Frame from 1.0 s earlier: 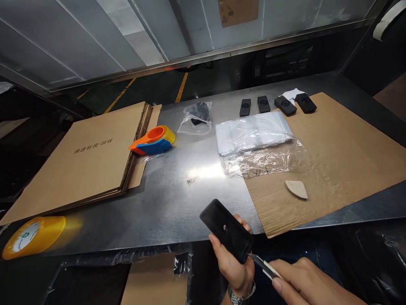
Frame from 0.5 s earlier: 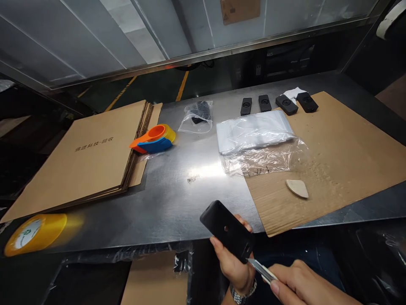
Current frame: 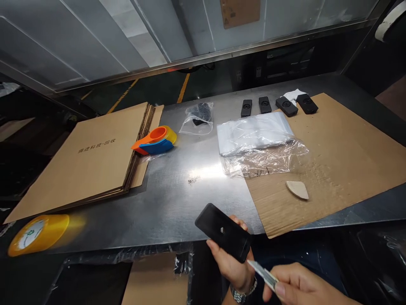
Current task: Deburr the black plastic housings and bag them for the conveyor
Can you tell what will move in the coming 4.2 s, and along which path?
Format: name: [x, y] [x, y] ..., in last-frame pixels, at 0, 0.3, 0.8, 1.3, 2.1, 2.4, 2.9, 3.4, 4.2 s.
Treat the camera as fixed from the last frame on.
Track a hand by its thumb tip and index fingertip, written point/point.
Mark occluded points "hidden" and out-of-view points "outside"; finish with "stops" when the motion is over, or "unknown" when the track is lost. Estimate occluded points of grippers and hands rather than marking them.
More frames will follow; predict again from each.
black plastic housing: [223, 231] [227, 229] [228, 231] [231, 231] [237, 227] [239, 227] [241, 223] [241, 229] [247, 228]
cream utility knife: [268, 277] [276, 247] [275, 253] [276, 252] [276, 251] [276, 251] [282, 253] [283, 250] [273, 294]
left hand: [208, 241]/[227, 220] [215, 231]/[231, 218] [214, 235]/[233, 223] [218, 234]/[234, 219] [224, 223]/[246, 221] [225, 225]/[247, 220] [227, 220]/[249, 218] [228, 230]/[250, 223] [231, 223]/[256, 219]
right hand: [272, 286]/outside [285, 254]/[270, 250] [280, 257]/[269, 239] [281, 254]/[270, 237] [279, 252]/[281, 259] [277, 253]/[282, 261] [276, 259]/[276, 275] [265, 241]/[270, 254] [265, 276]/[255, 270]

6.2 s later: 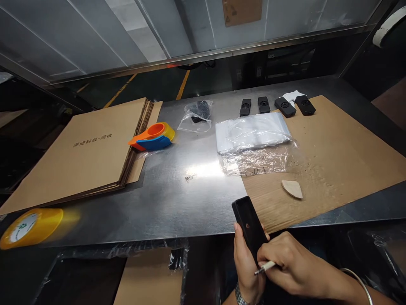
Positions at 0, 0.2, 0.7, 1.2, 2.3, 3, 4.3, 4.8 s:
black plastic housing: [249, 227] [251, 228] [257, 227] [259, 231] [266, 231] [273, 253] [256, 233] [271, 196]
cream utility knife: [269, 265] [272, 246] [272, 256] [279, 285] [272, 268] [280, 211] [285, 236] [318, 169]
left hand: [237, 224]/[258, 226] [241, 222]/[258, 223] [246, 219]/[266, 226] [248, 220]/[269, 236] [254, 224]/[268, 231] [258, 230]/[281, 253] [246, 220]/[267, 230] [271, 192]/[263, 183]
right hand: [268, 266]/[270, 278] [264, 252]/[271, 262] [265, 260]/[261, 267] [267, 275]/[267, 283] [264, 269]/[273, 272] [269, 210]/[279, 225] [277, 251]/[266, 219] [317, 168]/[317, 163]

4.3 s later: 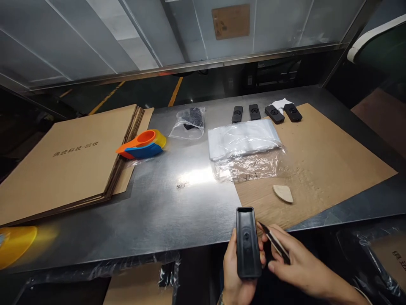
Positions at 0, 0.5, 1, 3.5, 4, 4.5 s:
black plastic housing: [247, 241] [262, 202] [262, 186] stops
cream utility knife: [276, 242] [306, 173] [312, 178] stops
small clear plastic bag: hidden hidden hidden [257, 149] [260, 156] [263, 164]
left hand: [238, 228]/[258, 236] [262, 198]/[254, 189] unknown
right hand: [268, 258]/[258, 226] [305, 172]/[305, 167] [260, 159]/[252, 151] [258, 145]/[259, 144] [260, 164]/[260, 170] [286, 164]/[283, 172]

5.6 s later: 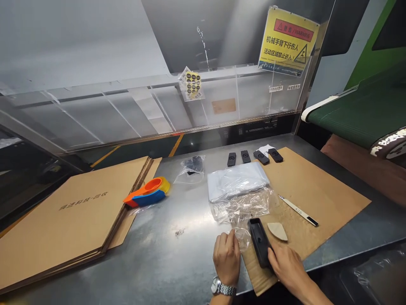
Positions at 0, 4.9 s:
left hand: [232, 237]/[235, 230] [281, 236]/[272, 217]

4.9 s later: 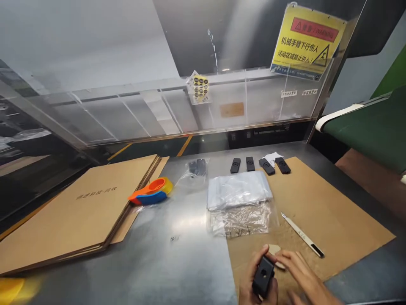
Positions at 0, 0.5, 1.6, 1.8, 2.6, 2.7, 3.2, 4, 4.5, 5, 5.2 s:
black plastic housing: [263, 275] outside outside outside outside outside outside outside outside outside outside
cream utility knife: [303, 236] [303, 236] [303, 236] [303, 236] [303, 236] [303, 236] [303, 236] [303, 236] [303, 236] [297, 230] [298, 236]
beige wedge-shaped pad: [276, 252] [269, 259] [250, 290] [244, 301] outside outside outside [263, 255] stops
left hand: [273, 277]/[266, 248] outside/[236, 295] [223, 288]/[249, 296] [229, 293]/outside [222, 288]/[240, 286] [220, 286]/[236, 286] [222, 285]/[227, 276] outside/[237, 293] [223, 296]/[233, 289] [215, 292]/[231, 285] [210, 289]/[226, 287]

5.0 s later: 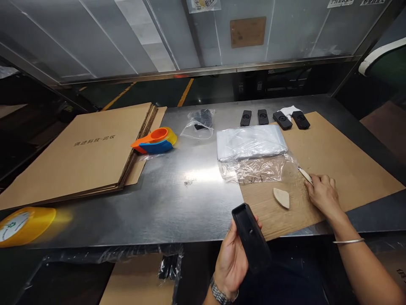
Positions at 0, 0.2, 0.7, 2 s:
black plastic housing: [251, 237] [247, 236] [240, 230] [233, 231]
cream utility knife: [311, 180] [312, 184] [273, 256] [262, 272]
left hand: [236, 220]/[251, 216] [232, 218]/[248, 217] [224, 215]/[242, 213] [215, 226]/[233, 215]
right hand: [308, 181]/[308, 177] [309, 185]/[308, 184] [275, 266]/[260, 255] [263, 274]/[275, 298]

